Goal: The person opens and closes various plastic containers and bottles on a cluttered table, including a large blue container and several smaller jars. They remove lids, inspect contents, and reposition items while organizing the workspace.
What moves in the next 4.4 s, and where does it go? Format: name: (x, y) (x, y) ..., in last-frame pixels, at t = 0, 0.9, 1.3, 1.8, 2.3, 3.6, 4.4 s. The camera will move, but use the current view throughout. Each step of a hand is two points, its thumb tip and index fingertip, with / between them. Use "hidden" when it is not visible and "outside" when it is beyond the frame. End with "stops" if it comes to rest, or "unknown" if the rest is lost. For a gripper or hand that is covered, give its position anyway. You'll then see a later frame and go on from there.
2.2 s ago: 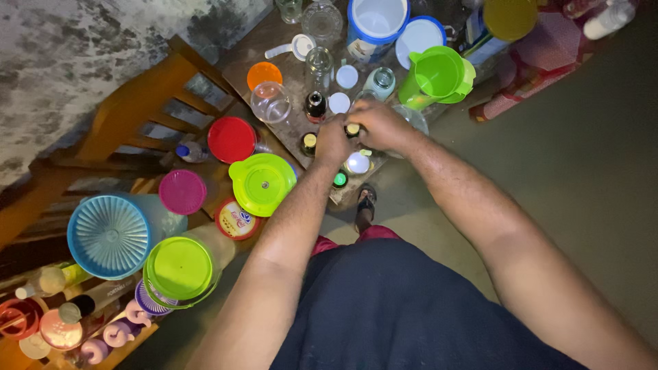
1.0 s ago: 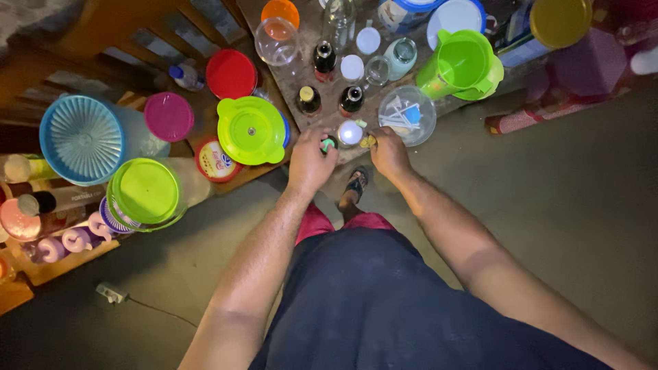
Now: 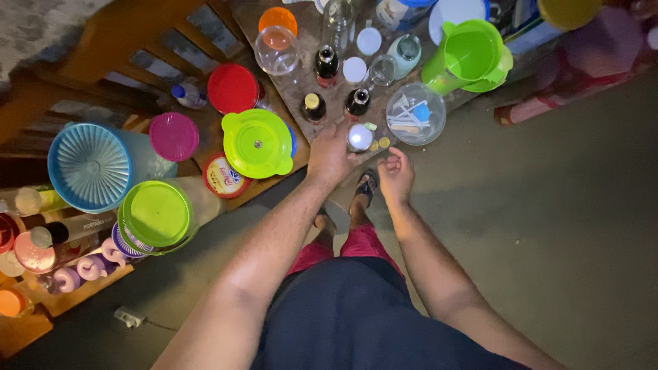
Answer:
mint green flask: (358, 144) (354, 175) (369, 202) (364, 203) (366, 196) (372, 174) (369, 174)
silver and mint flask lid: (360, 137) (357, 187) (370, 224) (374, 211) (374, 211) (381, 183) (427, 189)
left hand: (354, 156)/(348, 118) (350, 184)/(345, 154) (384, 202)/(383, 166) (376, 206)/(380, 172) (384, 189)/(380, 155) (381, 171)/(378, 145) (374, 172)/(365, 142)
right hand: (379, 159)/(391, 147) (364, 170)/(386, 139) (374, 195)/(396, 167) (376, 200)/(387, 178) (392, 192)/(369, 166) (397, 171)/(378, 170) (438, 192)/(424, 163)

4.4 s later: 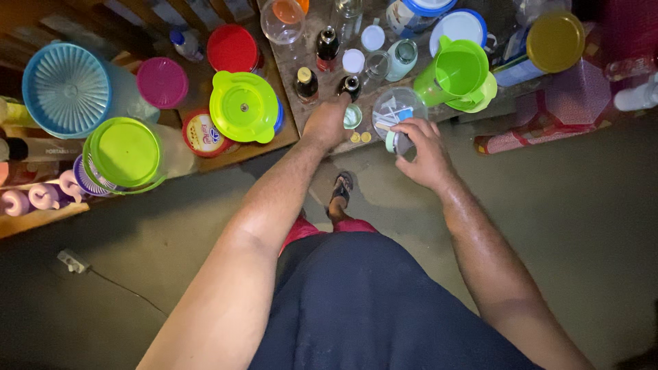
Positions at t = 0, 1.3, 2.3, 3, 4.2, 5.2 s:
mint green flask: (351, 117) (378, 121) stops
silver and mint flask lid: (396, 142) (345, 147) (365, 143) stops
small dark bottle with green label: hidden (329, 116) (326, 138) (356, 164) (382, 185) hidden
green bottle cap: hidden (328, 116) (327, 134) (368, 166) (413, 189) (408, 195)
left hand: (349, 133)/(348, 104) (324, 134)/(324, 118) (332, 151)/(334, 134) (349, 167)/(351, 153) (381, 174)/(364, 155) (379, 168)/(368, 156)
right hand: (401, 160)/(396, 129) (332, 157)/(354, 150) (319, 157)/(334, 130) (336, 160)/(360, 150) (366, 154)/(383, 158) (359, 159)/(377, 160)

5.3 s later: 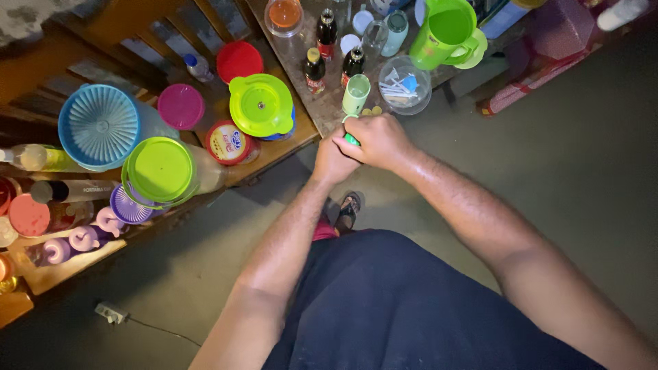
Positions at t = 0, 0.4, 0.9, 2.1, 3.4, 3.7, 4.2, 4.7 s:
small dark bottle with green label: hidden hidden hidden (331, 145) (335, 128) stops
green bottle cap: (352, 139) (357, 150) (346, 134) (339, 138) (351, 154) (346, 153) (345, 149) (347, 145)
left hand: (367, 150)/(359, 128) (365, 166)/(367, 144) (357, 151)/(354, 135) (340, 156)/(348, 135) (356, 128)/(349, 108) (358, 125)/(352, 102) (361, 125)/(353, 95) (346, 117)/(336, 96)
right hand: (337, 142)/(351, 134) (343, 148)/(360, 143) (330, 130)/(348, 129) (349, 149)/(336, 140) (351, 152)/(361, 137) (346, 148)/(355, 136) (346, 143)/(355, 132) (345, 141)/(357, 131)

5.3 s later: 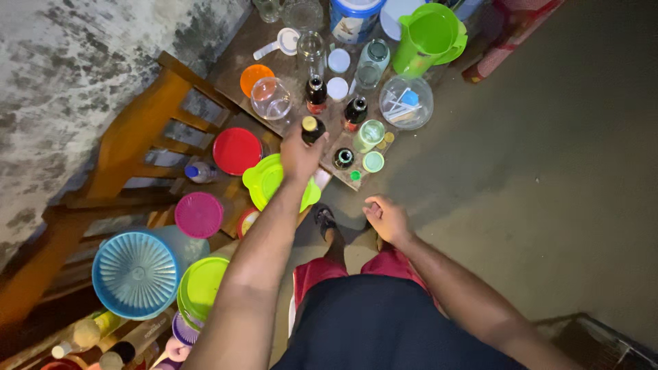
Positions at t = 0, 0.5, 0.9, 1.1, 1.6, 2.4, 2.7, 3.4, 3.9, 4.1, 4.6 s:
dark sauce bottle with red label: (313, 132) (308, 187) (375, 237) (384, 237) (392, 256) (349, 266) (326, 228) (321, 144) (326, 140) (326, 142) (313, 140)
yellow bottle cap: (309, 123) (308, 179) (361, 217) (391, 239) (404, 277) (349, 294) (322, 256) (314, 137) (352, 165) (374, 186) (374, 200)
left hand: (326, 134)/(309, 118) (325, 195)/(303, 175) (400, 246)/(385, 224) (410, 248)/(387, 236) (410, 279)/(403, 251) (370, 289)/(363, 259) (347, 246)/(331, 219) (338, 154)/(321, 130) (341, 151)/(323, 124) (343, 153)/(322, 124) (322, 166)/(298, 143)
right hand: (365, 210)/(368, 201) (363, 228)/(371, 224) (362, 248)/(382, 240) (373, 250)/(393, 237) (397, 297)/(405, 279) (364, 310)/(348, 309) (332, 258)/(310, 257) (318, 144)/(305, 131) (356, 171)/(350, 154) (377, 195)/(376, 180) (373, 204)/(378, 195)

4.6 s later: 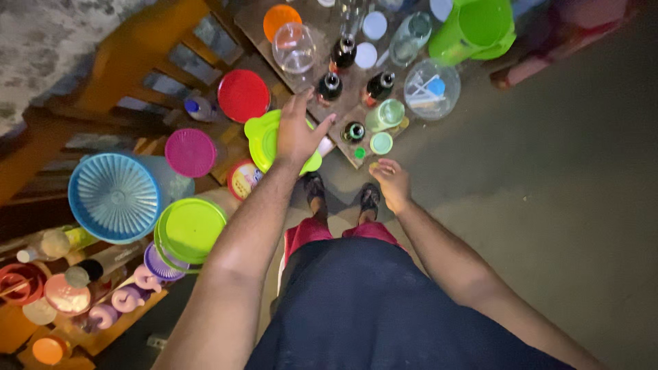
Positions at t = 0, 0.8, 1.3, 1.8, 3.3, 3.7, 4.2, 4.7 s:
yellow bottle cap: (374, 166) (371, 153) (363, 156) stops
lime green chopper lid: (272, 141) (272, 141) (272, 141) (299, 138) (283, 142) (280, 216) (294, 222) (334, 193)
clear chopper bowl with blades: hidden hidden hidden hidden hidden (248, 182) (248, 182) (263, 158)
left hand: (333, 117)/(311, 88) (330, 185)/(322, 166) (286, 170)/(280, 171) (286, 160)/(281, 153) (262, 155)/(272, 159) (261, 214)/(269, 199) (277, 234)/(275, 216) (271, 173)/(256, 171)
right hand: (372, 171)/(377, 162) (367, 160)/(377, 152) (326, 160)/(334, 149) (327, 154)/(332, 148) (324, 157)/(324, 146) (320, 226)/(316, 220) (332, 214)/(326, 204) (356, 208)/(360, 195)

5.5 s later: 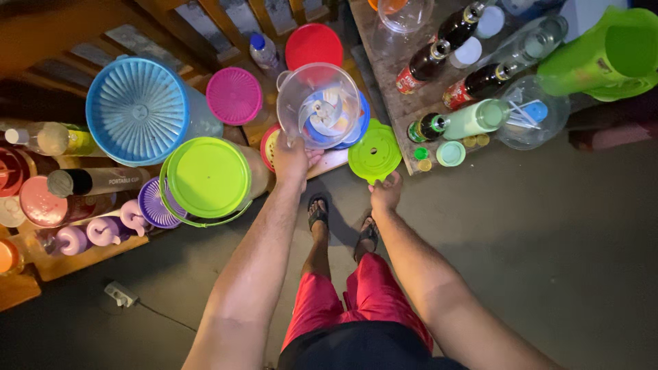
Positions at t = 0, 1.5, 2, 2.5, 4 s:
lime green chopper lid: (374, 151) (381, 159) (375, 170) (370, 162) (354, 149)
clear chopper bowl with blades: (319, 105) (310, 40) stops
blue-lidded biscuit tub: (342, 121) (350, 110) (346, 113) (315, 156) (334, 268)
left hand: (301, 137)/(295, 126) (367, 149)/(331, 91) (359, 154)/(340, 89) (344, 186)/(303, 132) (301, 240)/(283, 203)
right hand: (375, 182)/(390, 171) (384, 190)/(398, 180) (381, 199)/(394, 189) (366, 191)/(379, 180) (375, 239)/(372, 226)

